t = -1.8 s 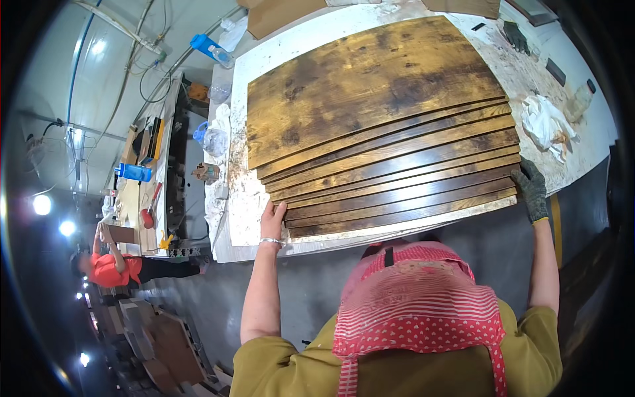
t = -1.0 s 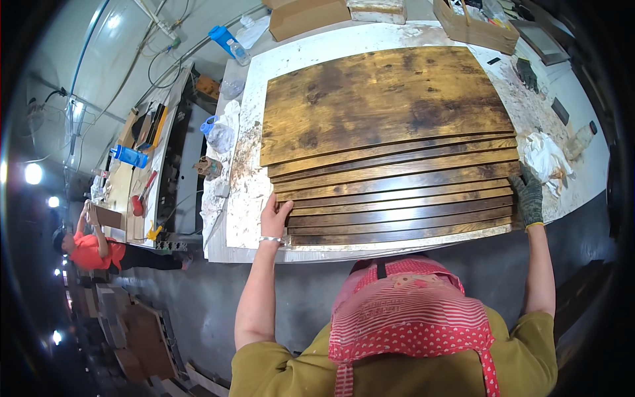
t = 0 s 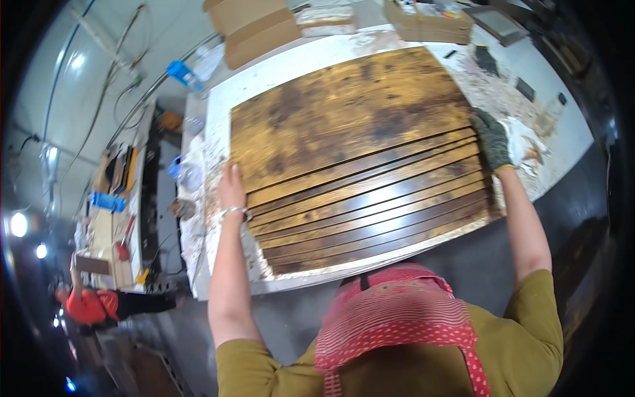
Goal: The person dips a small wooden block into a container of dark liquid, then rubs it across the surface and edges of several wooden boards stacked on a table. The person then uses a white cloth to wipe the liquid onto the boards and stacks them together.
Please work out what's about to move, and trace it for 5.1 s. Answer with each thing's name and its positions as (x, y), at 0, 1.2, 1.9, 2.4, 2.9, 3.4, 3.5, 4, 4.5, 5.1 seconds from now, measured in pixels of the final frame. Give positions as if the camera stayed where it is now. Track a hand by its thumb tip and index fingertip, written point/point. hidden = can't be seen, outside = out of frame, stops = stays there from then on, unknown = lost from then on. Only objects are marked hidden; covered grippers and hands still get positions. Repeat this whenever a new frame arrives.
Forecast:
stack of brown wooden boards: (357, 159) (374, 162) (378, 162) (367, 160) (352, 160) (314, 172) (314, 172) (313, 172) (304, 167) (279, 171)
left hand: (235, 167)/(228, 162) (231, 188)/(222, 185) (230, 186)/(222, 183) (229, 202)/(237, 202) (260, 254)/(259, 247) (218, 276)/(222, 272) (216, 277)/(220, 273) (274, 241)/(262, 217) (271, 241)/(265, 226) (276, 243)/(271, 223)
right hand: (472, 119)/(475, 115) (474, 139)/(474, 134) (482, 148)/(482, 135) (486, 183)/(491, 170) (493, 191)/(493, 178) (313, 206)/(302, 187) (299, 194)/(292, 172) (297, 258)/(291, 237) (316, 252)/(314, 231) (305, 250)/(299, 233)

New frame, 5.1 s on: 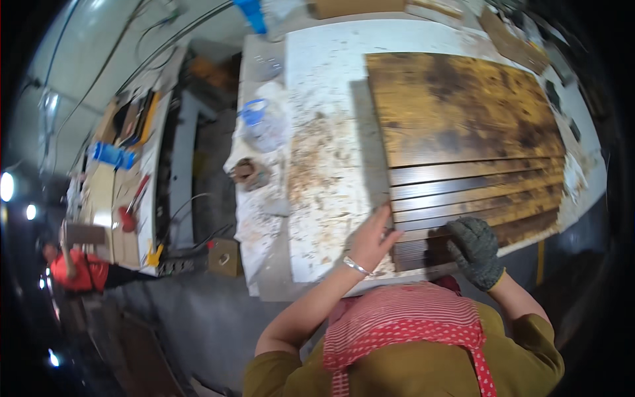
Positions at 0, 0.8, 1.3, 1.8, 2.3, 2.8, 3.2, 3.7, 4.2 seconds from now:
stack of brown wooden boards: (468, 157) (475, 144) stops
small pale sanding block: (277, 207) (278, 167) (244, 156) (252, 154) (258, 173) (261, 171) (257, 175) (256, 164) (261, 168)
left hand: (401, 232)/(387, 207) (246, 173)/(243, 175) (214, 160)/(219, 164) (214, 166)/(217, 172) (234, 189)/(237, 192) (239, 188)/(242, 190) (235, 186)/(238, 188) (228, 187)/(230, 189) (221, 181)/(222, 185)
right hand: (451, 243)/(452, 226) (276, 173)/(281, 168) (260, 152)/(243, 144) (263, 160)/(255, 145) (264, 161)/(253, 173) (268, 162)/(258, 172) (265, 163)/(255, 173) (254, 159)/(259, 157) (265, 161)/(260, 166)

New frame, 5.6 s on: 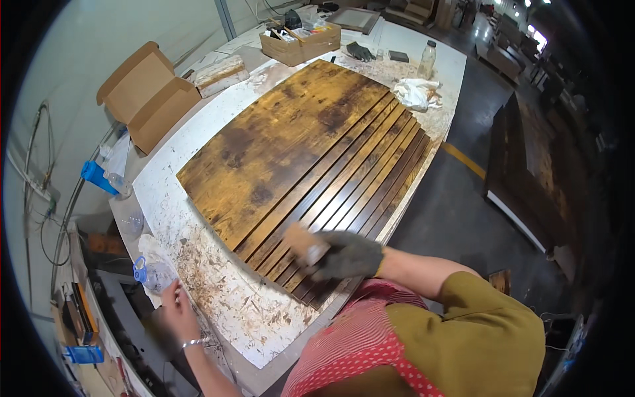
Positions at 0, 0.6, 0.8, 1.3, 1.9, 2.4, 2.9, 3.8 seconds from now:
small pale sanding block: (308, 245) (438, 150) (434, 149) (427, 156) (381, 232) (314, 326) (307, 305) (327, 284)
left hand: (178, 293)/(174, 283) (215, 230)/(209, 223) (213, 232)/(207, 224) (213, 234)/(206, 224) (229, 221)/(221, 213) (235, 219)/(227, 208) (239, 216)/(229, 207) (232, 223)/(225, 212)
right hand: (316, 238)/(299, 250) (440, 154)/(441, 143) (435, 155)/(435, 143) (429, 163)/(431, 151) (387, 243)/(388, 226) (327, 329)/(323, 321) (321, 314)/(312, 301) (341, 291)/(334, 280)

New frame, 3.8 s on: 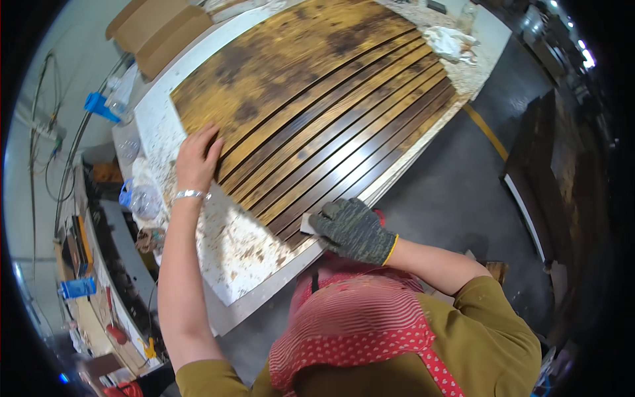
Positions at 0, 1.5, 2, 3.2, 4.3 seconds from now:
small pale sanding block: (310, 224) (427, 112) (397, 137) (291, 211) (452, 72)
left hand: (219, 141)/(214, 129) (198, 153)/(195, 146) (216, 146)/(212, 134) (219, 144)/(217, 133) (196, 149)/(198, 136)
right hand: (324, 236)/(319, 221) (436, 125)/(430, 107) (402, 152)/(405, 132) (301, 224)/(300, 206) (452, 78)/(455, 71)

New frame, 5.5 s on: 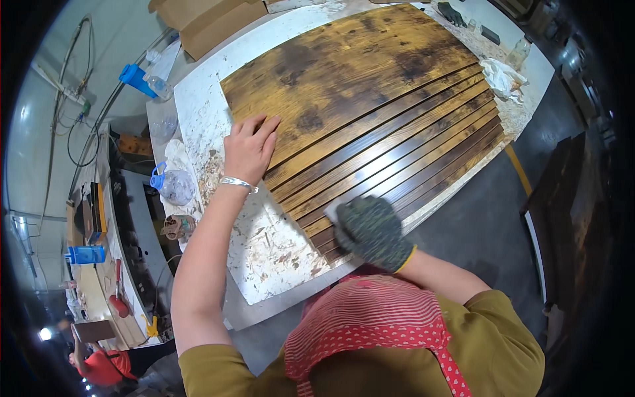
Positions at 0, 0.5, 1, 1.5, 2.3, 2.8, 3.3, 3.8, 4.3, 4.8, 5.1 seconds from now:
small pale sanding block: (334, 211) (329, 204) (395, 166) (500, 101) (466, 106) (417, 137) (355, 166) (282, 200) (445, 102) (482, 77) (487, 71)
left hand: (271, 135)/(275, 120) (275, 134)/(278, 119) (262, 142)/(269, 125) (245, 151)/(251, 132) (242, 155)/(246, 137) (263, 141)/(267, 123) (275, 138)/(278, 120) (277, 137)/(279, 116) (258, 152)/(259, 127) (253, 152)/(253, 131) (251, 154)/(251, 135)
right hand: (342, 227)/(346, 214) (330, 219)/(338, 209) (405, 184)/(402, 162) (500, 108)/(504, 99) (467, 117)/(470, 102) (420, 153)/(426, 131) (276, 256)/(272, 239) (296, 217)/(298, 199) (450, 119)/(450, 100) (481, 84)/(482, 72) (489, 74)/(490, 65)

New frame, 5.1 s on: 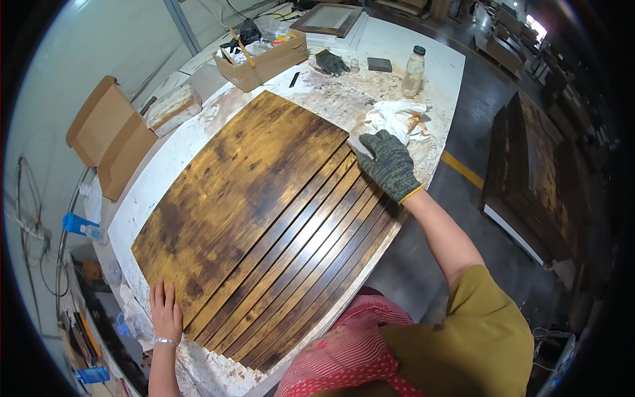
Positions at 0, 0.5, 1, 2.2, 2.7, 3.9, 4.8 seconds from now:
small pale sanding block: (358, 146) (314, 200) (194, 342) (240, 257) (295, 190) (402, 167) (377, 177)
left hand: (175, 306)/(170, 288) (179, 301)/(174, 283) (175, 292)/(173, 275) (177, 294)/(173, 276) (172, 298)/(172, 280) (168, 291)/(160, 275) (171, 285)/(161, 267)
right hand: (361, 150)/(362, 135) (321, 214)/(323, 192) (210, 349)/(200, 336) (248, 275)/(245, 260) (301, 200)/(308, 188) (400, 172)/(403, 161) (378, 188)/(382, 170)

